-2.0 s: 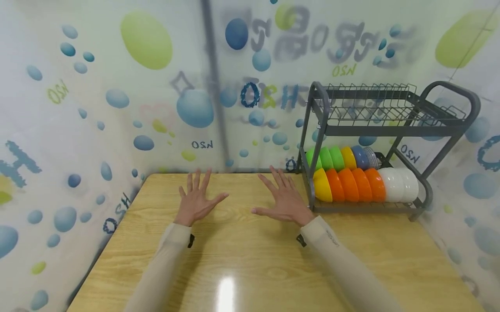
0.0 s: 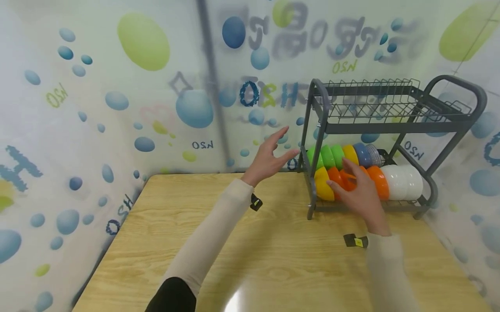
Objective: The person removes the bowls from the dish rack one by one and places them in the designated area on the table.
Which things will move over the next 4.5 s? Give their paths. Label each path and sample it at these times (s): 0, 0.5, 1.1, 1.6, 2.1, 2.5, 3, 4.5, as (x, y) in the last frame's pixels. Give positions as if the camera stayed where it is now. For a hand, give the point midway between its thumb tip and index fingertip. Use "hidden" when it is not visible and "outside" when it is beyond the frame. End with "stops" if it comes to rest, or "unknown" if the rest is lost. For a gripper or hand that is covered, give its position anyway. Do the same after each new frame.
yellow plastic bowl: (322, 184) (322, 184) (322, 184) (322, 184) (324, 183) (326, 182) (328, 180) (336, 170)
left hand: (289, 139) (314, 134) (319, 139) stops
right hand: (332, 169) (329, 176) (325, 184) (326, 184) (330, 181) (334, 179) (338, 178) (347, 171)

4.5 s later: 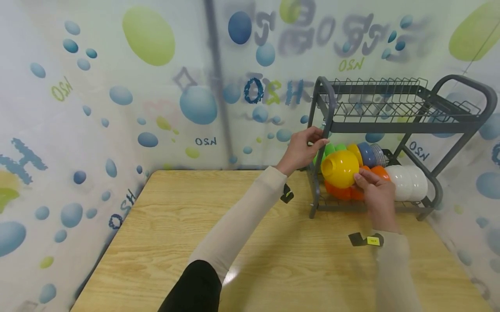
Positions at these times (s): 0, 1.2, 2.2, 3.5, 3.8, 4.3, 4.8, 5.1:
yellow plastic bowl: (341, 169) (343, 165) (312, 179) (273, 195) (271, 196) (266, 188) (250, 176) (237, 167)
left hand: (323, 139) (318, 137) (283, 160) (265, 219) (264, 218) (256, 208) (242, 192) (231, 183)
right hand: (352, 171) (356, 174) (324, 189) (283, 211) (280, 212) (273, 203) (292, 173) (310, 157)

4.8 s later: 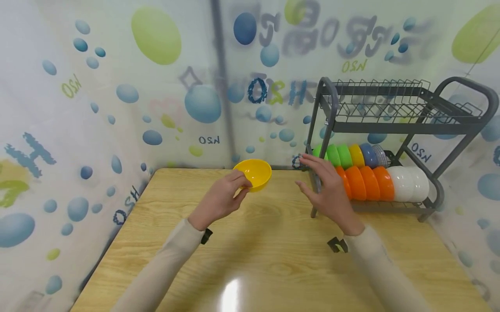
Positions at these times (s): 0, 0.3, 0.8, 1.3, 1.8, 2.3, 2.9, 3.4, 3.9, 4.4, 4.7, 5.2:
yellow plastic bowl: (253, 174) (240, 165) (220, 158) (205, 159) (192, 171) (199, 176) stops
left hand: (245, 190) (235, 181) (215, 169) (201, 168) (190, 179) (196, 186) (198, 187) (201, 181) (215, 174) (235, 170) (252, 167) (285, 161)
right hand: (295, 172) (312, 156) (319, 141) stops

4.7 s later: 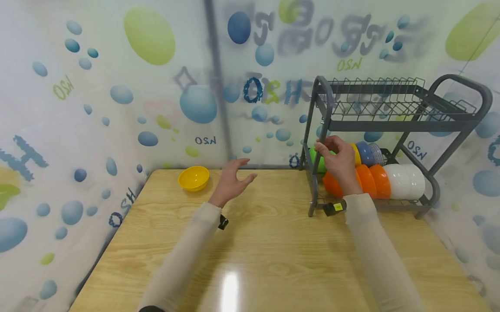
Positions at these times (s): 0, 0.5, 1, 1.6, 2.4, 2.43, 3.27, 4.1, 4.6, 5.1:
orange plastic bowl: (332, 185) (332, 185) (332, 185) (332, 185) (332, 185) (332, 181) (334, 181) (337, 181) (336, 176) (337, 168)
left hand: (249, 167) (281, 161) (306, 149) (323, 136) (322, 137) stops
right hand: (314, 142) (314, 141) (319, 140) (338, 157) (338, 178) (338, 179) (341, 180) (346, 177) (346, 174) (348, 172)

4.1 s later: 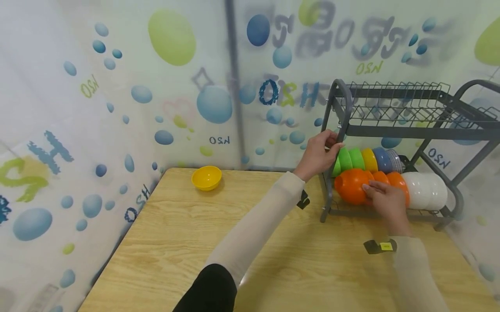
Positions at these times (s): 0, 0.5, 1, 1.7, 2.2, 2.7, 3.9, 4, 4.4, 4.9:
orange plastic bowl: (353, 186) (353, 181) (354, 173) (357, 177) (355, 184) (344, 185) (305, 197) (303, 196) (293, 193) (275, 176)
left hand: (337, 143) (337, 142) (338, 143) (338, 145) (338, 143) (325, 153) (293, 214) (291, 212) (283, 207) (268, 189)
right hand: (362, 183) (362, 180) (364, 178) (368, 183) (368, 189) (354, 194) (313, 209) (309, 208) (307, 197) (326, 165)

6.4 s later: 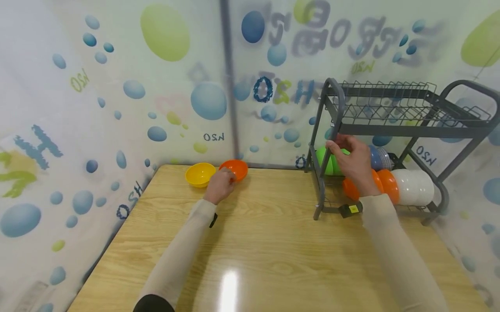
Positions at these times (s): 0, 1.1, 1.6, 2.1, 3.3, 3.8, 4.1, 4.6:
left hand: (231, 181) (236, 178) (254, 171) (283, 165) (330, 141) stops
right hand: (328, 140) (327, 139) (327, 140) (327, 140) (354, 153) (363, 170) (361, 179) (360, 182)

